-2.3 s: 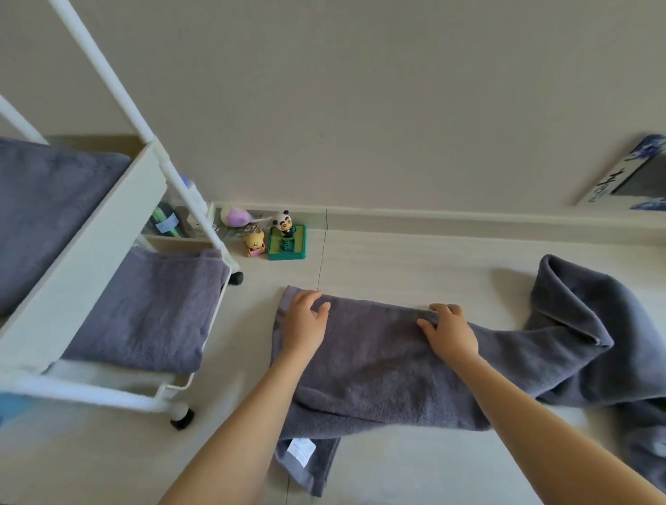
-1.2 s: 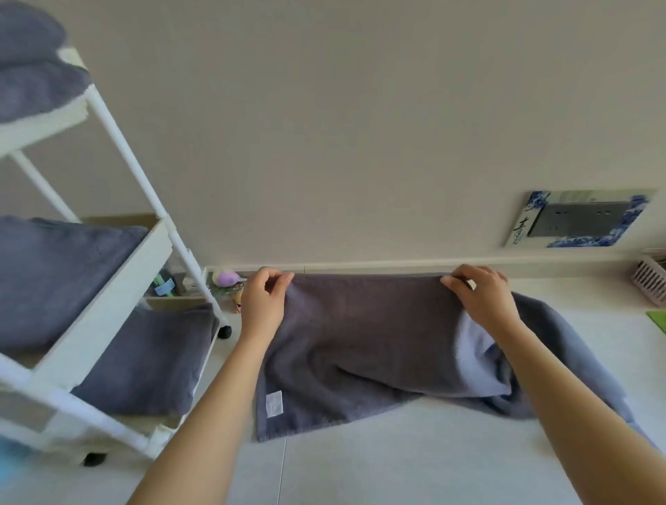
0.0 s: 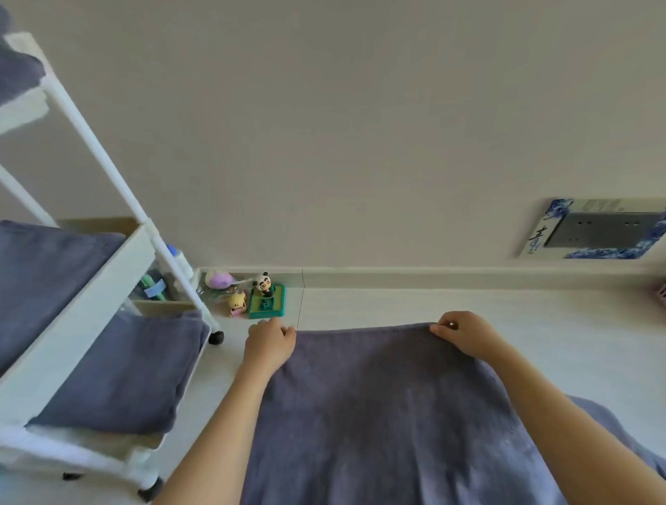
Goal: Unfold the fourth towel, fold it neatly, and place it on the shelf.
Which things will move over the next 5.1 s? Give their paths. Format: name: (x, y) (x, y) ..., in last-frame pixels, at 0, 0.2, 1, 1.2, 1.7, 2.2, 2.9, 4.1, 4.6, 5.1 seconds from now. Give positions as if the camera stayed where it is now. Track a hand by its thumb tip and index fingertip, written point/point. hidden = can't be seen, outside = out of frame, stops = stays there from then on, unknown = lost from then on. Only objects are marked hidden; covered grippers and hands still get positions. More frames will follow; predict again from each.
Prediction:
gray-purple towel: (416, 422) (407, 412) (402, 431) (409, 427) (443, 450) (457, 437) (492, 443) (507, 439) (510, 444) (506, 439)
left hand: (289, 324)/(282, 341) (290, 322)/(287, 324) (324, 361)/(312, 340) (356, 378)/(344, 351) (426, 410)/(417, 379) (417, 411)/(398, 385) (477, 406)/(448, 382) (490, 371)/(462, 344) stops
right hand: (431, 326)/(437, 335) (426, 316)/(431, 324) (381, 352)/(383, 334) (434, 360)/(442, 346) (522, 397)/(520, 386) (638, 401)/(646, 406) (645, 407)/(642, 394) (565, 353)/(567, 357) (541, 370)/(538, 360) (551, 330)/(553, 336)

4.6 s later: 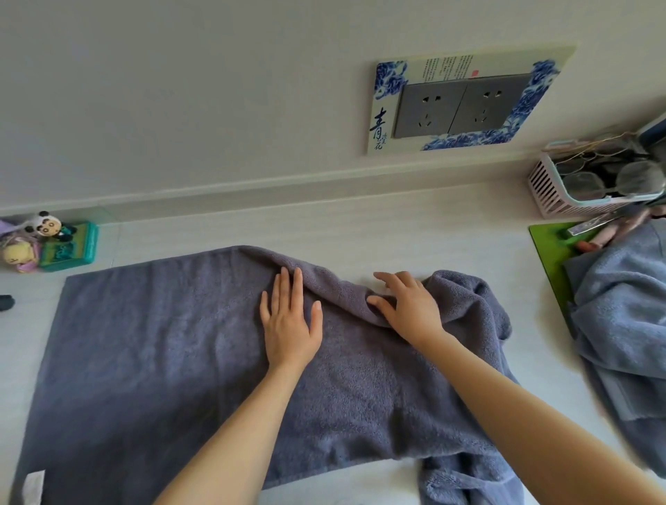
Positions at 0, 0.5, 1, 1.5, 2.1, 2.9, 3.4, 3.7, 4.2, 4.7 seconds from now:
gray-purple towel: (323, 375) (318, 371) (325, 355) (331, 354) (320, 363) (318, 372) (307, 374) (291, 378) (248, 377) (248, 384)
left hand: (314, 301)/(295, 271) (315, 301)/(295, 271) (317, 301)/(296, 279) (317, 300)/(293, 279) (293, 293)/(267, 269) (324, 296)/(297, 263) (388, 332)/(371, 297) (363, 309)/(351, 286) (340, 326)/(337, 304) (348, 356)/(328, 323)
right hand: (368, 293)/(377, 279) (387, 246)/(390, 252) (399, 229)/(421, 237) (419, 235)/(426, 224) (447, 314)/(454, 298) (434, 332)/(441, 313) (503, 357)/(522, 352) (473, 335)/(494, 319) (400, 350)/(398, 348) (405, 399)/(410, 424)

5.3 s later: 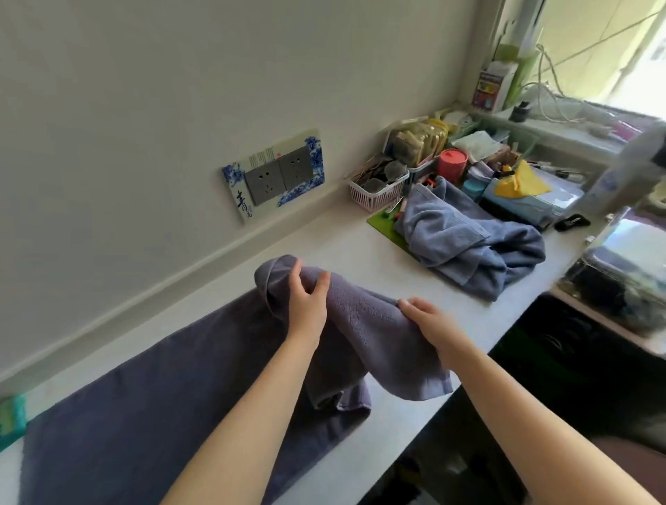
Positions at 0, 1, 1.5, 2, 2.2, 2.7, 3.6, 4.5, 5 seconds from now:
gray-purple towel: (234, 364) (367, 276) (368, 269) (411, 272) (422, 268) (432, 259) (432, 268) (426, 272) (432, 265)
left hand: (326, 268)/(300, 254) (491, 225)/(492, 222) (477, 219)/(473, 202) (480, 188)/(479, 186) (475, 180)/(480, 186) (497, 165)/(498, 171) (487, 169)/(483, 173) (486, 146)/(486, 155) (477, 162)/(468, 167)
right hand: (396, 298)/(391, 313) (507, 218)/(499, 208) (501, 192)/(480, 194) (491, 176)/(488, 187) (501, 166)/(494, 181) (540, 132)/(537, 146) (510, 141)/(513, 167) (502, 142)/(503, 164) (532, 124)/(522, 145)

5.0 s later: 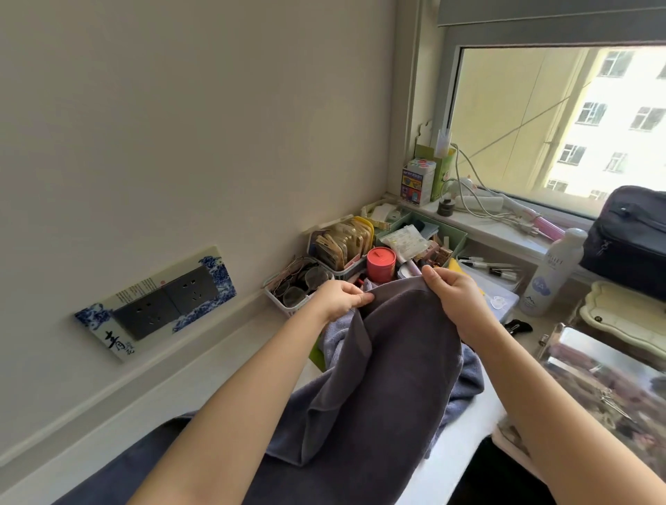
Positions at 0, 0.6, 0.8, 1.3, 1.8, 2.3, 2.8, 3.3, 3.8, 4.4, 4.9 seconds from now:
gray-purple towel: (317, 453) (341, 423) (341, 411) (363, 398) (358, 386) outside outside outside outside outside outside
left hand: (375, 296)/(367, 301) (365, 261)/(366, 274) (365, 275)/(354, 279) (380, 260)/(375, 263) (367, 231)/(366, 237) (130, 274)/(144, 286) outside outside outside outside outside
right hand: (421, 265)/(413, 288) (436, 269)/(432, 291) (450, 268)/(443, 288) (472, 282)/(463, 305) (448, 270)/(436, 291) (201, 339)/(183, 374) outside outside outside outside outside

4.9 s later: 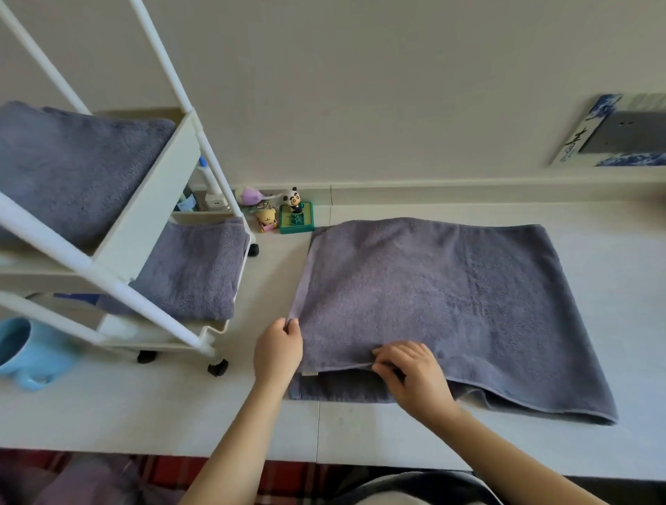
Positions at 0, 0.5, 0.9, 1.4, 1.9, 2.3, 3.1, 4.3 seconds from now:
gray-purple towel: (447, 312) (449, 313) (448, 313) (451, 303) (468, 306) (484, 310) (481, 322) (490, 359)
left hand: (289, 317)/(292, 338) (300, 349)/(291, 352) (344, 364)/(333, 337) (370, 338)/(365, 331) (425, 349)/(418, 351) (371, 311)/(358, 302) (391, 344)/(391, 323) (469, 325)/(462, 297)
right hand: (376, 361)/(378, 364) (375, 390)/(383, 396) (394, 370)/(400, 354) (404, 351)/(410, 336) (505, 355)/(490, 337) (474, 391)/(479, 374) (460, 388)/(466, 367) (503, 342)/(504, 330)

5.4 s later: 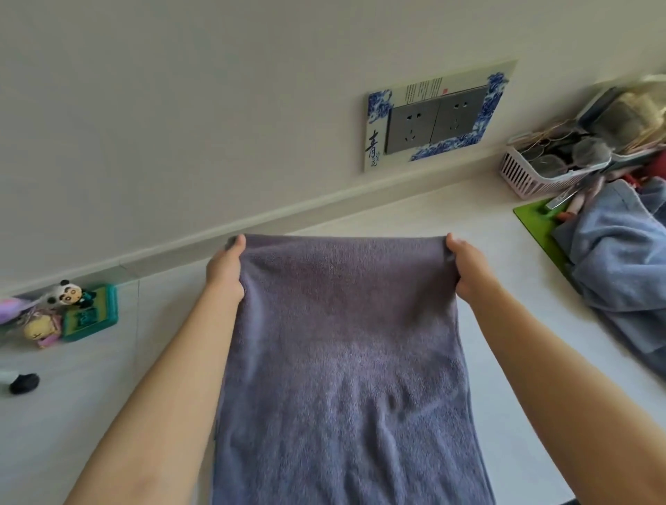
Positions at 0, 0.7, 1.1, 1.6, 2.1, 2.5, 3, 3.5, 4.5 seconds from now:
gray-purple towel: (349, 375) (341, 371) (345, 370) (342, 342) (346, 341) (353, 344) (351, 362) (358, 395) (368, 428)
left hand: (247, 233)/(247, 244) (233, 245)/(223, 245) (323, 330)/(315, 297) (312, 267)/(300, 242) (326, 330)/(317, 299) (325, 320)/(306, 290) (300, 410)/(284, 380) outside outside
right hand: (444, 233)/(434, 247) (421, 246)/(430, 233) (359, 332)/(358, 310) (360, 268)/(363, 251) (358, 321)/(360, 300) (364, 306)/(368, 289) (408, 379)/(409, 356) outside outside

